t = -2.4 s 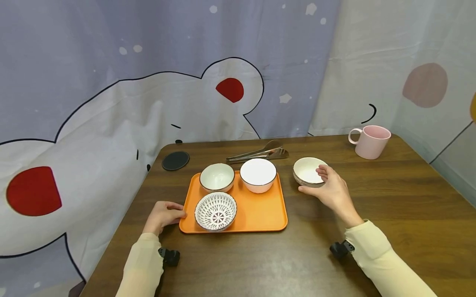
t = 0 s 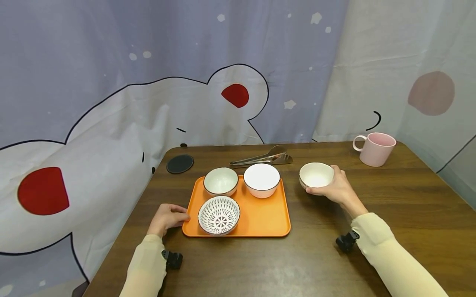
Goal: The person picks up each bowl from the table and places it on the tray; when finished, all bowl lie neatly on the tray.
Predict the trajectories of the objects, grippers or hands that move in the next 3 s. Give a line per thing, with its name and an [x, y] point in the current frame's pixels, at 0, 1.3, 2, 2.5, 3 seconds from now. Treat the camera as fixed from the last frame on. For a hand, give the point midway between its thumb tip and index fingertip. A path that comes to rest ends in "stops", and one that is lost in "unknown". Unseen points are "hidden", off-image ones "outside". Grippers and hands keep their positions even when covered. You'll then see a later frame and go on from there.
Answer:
cream bowl with dark rim: [316, 177] [307, 185] [294, 195] [283, 202] [272, 207]
right hand: [314, 178] [305, 186] [292, 196] [281, 203] [272, 207]

